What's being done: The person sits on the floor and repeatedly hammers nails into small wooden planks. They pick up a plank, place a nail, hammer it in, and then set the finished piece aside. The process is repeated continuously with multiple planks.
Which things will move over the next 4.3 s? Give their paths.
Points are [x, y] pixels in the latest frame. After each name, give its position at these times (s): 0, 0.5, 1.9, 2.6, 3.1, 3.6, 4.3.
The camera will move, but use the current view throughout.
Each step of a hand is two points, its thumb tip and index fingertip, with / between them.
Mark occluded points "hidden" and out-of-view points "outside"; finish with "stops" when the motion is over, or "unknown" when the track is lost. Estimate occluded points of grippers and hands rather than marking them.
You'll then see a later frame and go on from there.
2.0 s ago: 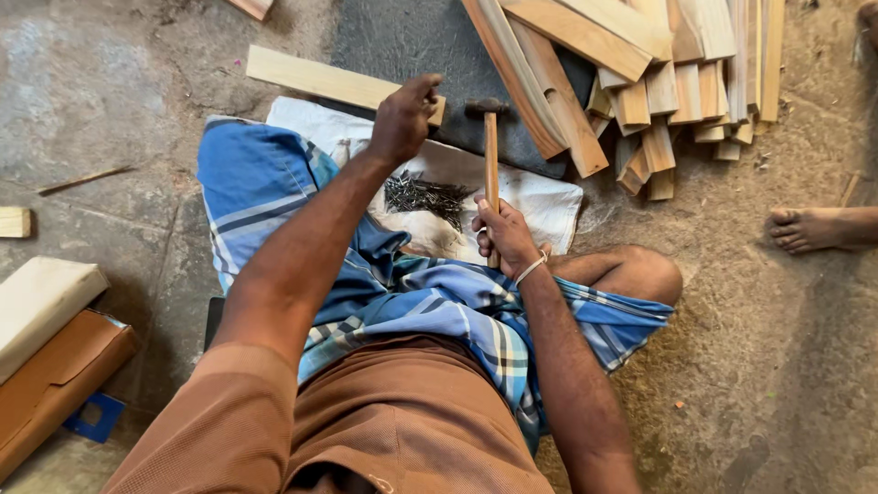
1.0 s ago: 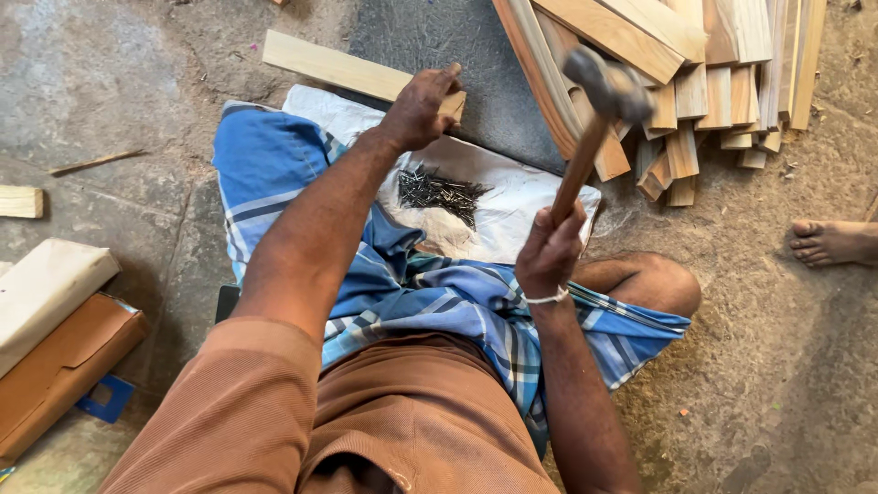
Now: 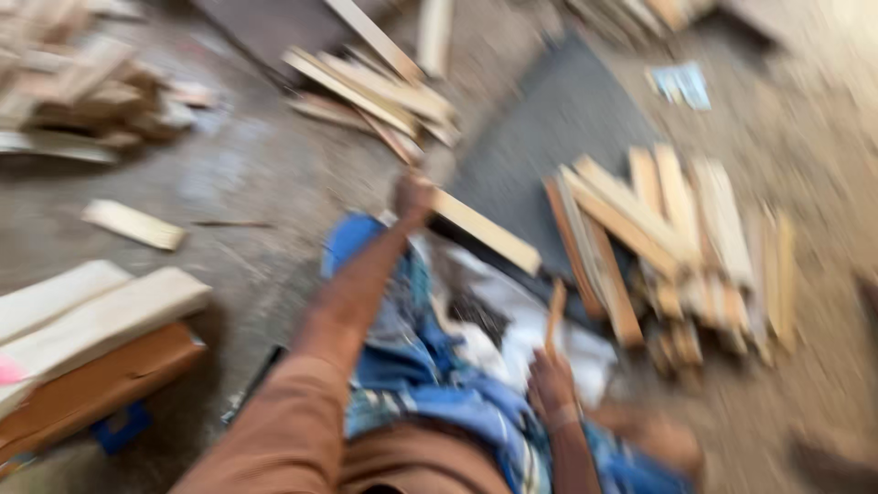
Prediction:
wooden-handled hammer: [554, 322] [553, 321] [565, 312] [610, 306] [560, 341] stops
pale yellow wooden plank: [477, 228] [462, 235] [450, 231] [450, 234] [430, 228] [397, 115] [397, 115]
reddish striped wooden plank: [573, 244] [573, 244] [573, 244] [573, 244] [573, 244] [583, 249] [581, 299]
left hand: [431, 184]/[416, 172] [501, 339]/[505, 331] [524, 268]/[532, 251] [518, 283]/[525, 242] [494, 261]/[513, 255] [473, 295]/[478, 280] outside
right hand: [539, 351]/[539, 363] [540, 350]/[538, 360] [548, 344]/[545, 358] [577, 356]/[588, 348] [560, 378]/[566, 379] [585, 318]/[604, 300] [565, 354]/[549, 347]

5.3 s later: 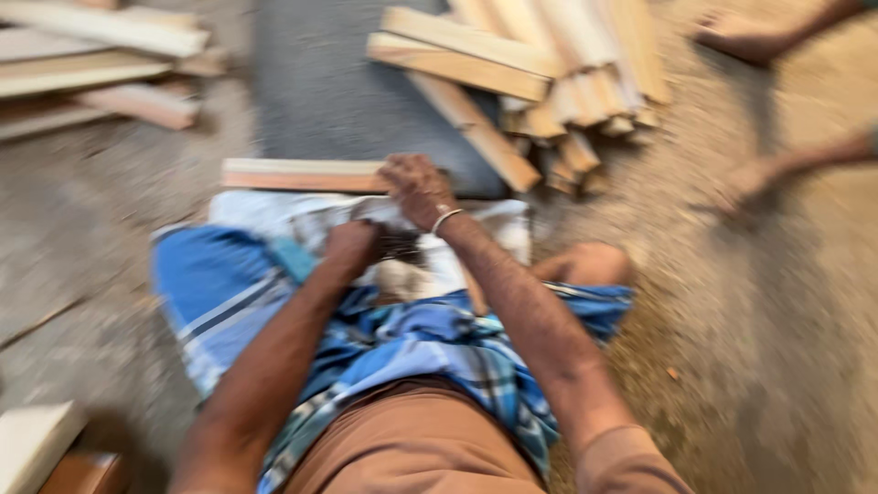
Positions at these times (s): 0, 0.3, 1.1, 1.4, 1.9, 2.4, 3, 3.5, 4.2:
wooden-handled hammer: [473, 281] [473, 281] [463, 200] [449, 199] [449, 203] [444, 219] [451, 213] [438, 217] [453, 208]
reddish striped wooden plank: [322, 176] [296, 172] [275, 182] [275, 182] [275, 182] [275, 182] [275, 182] [275, 182] [288, 171]
left hand: [376, 246]/[375, 240] [392, 239]/[397, 231] [395, 243]/[388, 229] [343, 259]/[345, 251] [231, 452]/[191, 422] [174, 370]/[119, 357] [397, 239]/[393, 213] [395, 249]/[398, 241] [369, 160]/[372, 140]
right hand: [398, 188]/[385, 172] [389, 183]/[378, 159] [450, 236]/[457, 222] [439, 240]/[446, 228] [440, 250]/[450, 240] [435, 261]/[447, 250] [454, 247]/[449, 249] [438, 254]/[442, 260] [448, 242]/[446, 247]

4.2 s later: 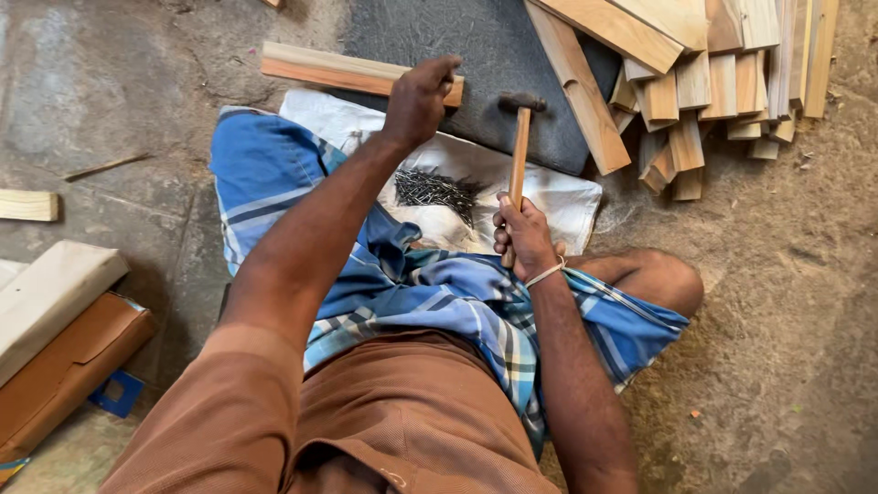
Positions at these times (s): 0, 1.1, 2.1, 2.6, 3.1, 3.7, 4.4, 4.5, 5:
wooden-handled hammer: [519, 165] [508, 118] [524, 167] [521, 194] [523, 184] [528, 168] [504, 170] [507, 175] [519, 168]
reddish striped wooden plank: [361, 74] [343, 68] [328, 94] [328, 94] [332, 98] [403, 86] [366, 85] stops
left hand: [447, 87]/[457, 65] [460, 90]/[458, 55] [337, 183]/[326, 143] [327, 238]/[302, 204] [462, 103]/[465, 80] [341, 54]/[313, 36] [441, 197]/[454, 187] [442, 198]/[450, 192] [453, 181]/[452, 165]
right hand: [503, 199]/[499, 203] [505, 175]/[524, 167] [509, 203]/[510, 213] [508, 221]/[507, 226] [510, 217]/[510, 223] [515, 213]/[513, 218] [493, 209]/[492, 213] [492, 211]/[492, 213] [503, 203]/[504, 210]

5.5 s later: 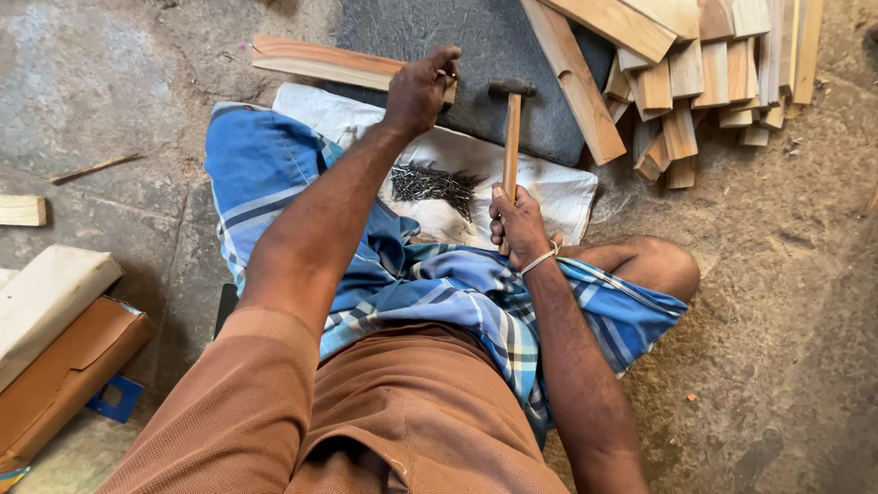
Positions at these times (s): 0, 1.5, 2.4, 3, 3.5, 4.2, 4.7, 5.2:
wooden-handled hammer: [512, 154] [497, 110] [516, 155] [539, 168] [540, 158] [533, 155] stops
reddish striped wooden plank: [353, 69] [350, 63] [352, 66] [380, 55] stops
left hand: [451, 75]/[456, 55] [431, 67]/[439, 32] [441, 99]/[447, 49] outside outside outside outside outside
right hand: [496, 188]/[496, 196] [503, 177]/[520, 168] [518, 204]/[517, 207] [525, 225]/[549, 186] [522, 216]/[553, 173] [511, 209]/[547, 166] stops

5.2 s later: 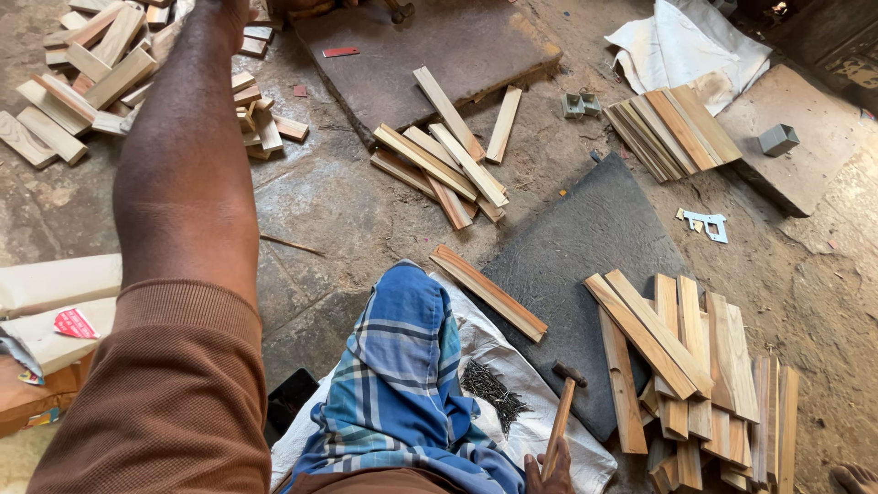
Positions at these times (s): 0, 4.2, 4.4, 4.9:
right hand: [526, 447]/[567, 429] [528, 403]/[556, 384] [508, 387]/[537, 360] [530, 419]/[535, 400]

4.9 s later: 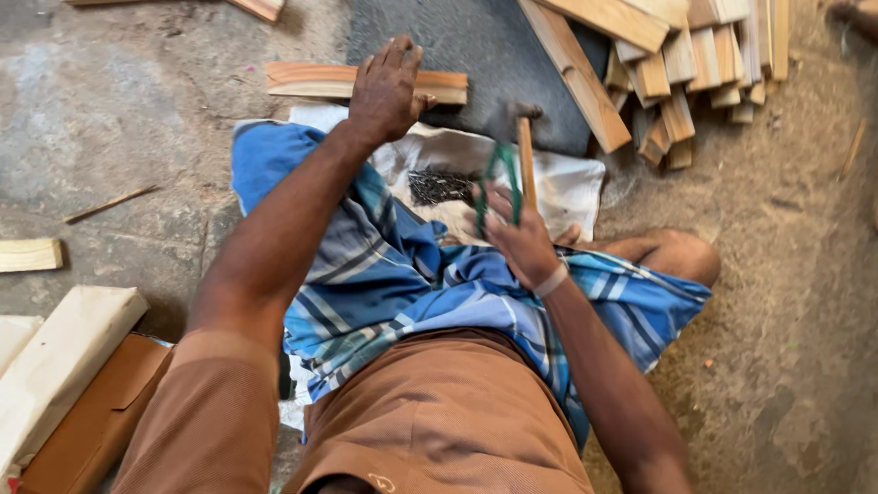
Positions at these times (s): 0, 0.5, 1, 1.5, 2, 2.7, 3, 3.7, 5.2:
reddish striped wooden plank: [365, 84] [363, 80] [356, 84] [350, 90] [350, 90] [350, 90] [350, 90] [350, 90] [329, 77]
green-handled pliers: [499, 172] [467, 125] [467, 105] [482, 100] [453, 166] [581, 180] [575, 189] [575, 166] [575, 166]
small metal nail: hidden hidden hidden [480, 39] [431, 97] [410, 104] [414, 107] [456, 152] hidden
left hand: [433, 100]/[419, 56] [438, 89]/[434, 61] [435, 57]/[416, 31] [452, 73]/[435, 37] [415, 87]/[411, 77] [396, 94]/[393, 80] [398, 95]/[394, 83] [447, 140]/[440, 135] [395, 91]/[392, 86]
right hand: [490, 223]/[486, 194] [456, 168]/[449, 161] [463, 150]/[446, 161] [480, 158]/[475, 172] [460, 218]/[449, 197] [592, 214]/[598, 209] [563, 222]/[582, 215] [506, 184]/[505, 173] [504, 204]/[512, 189]

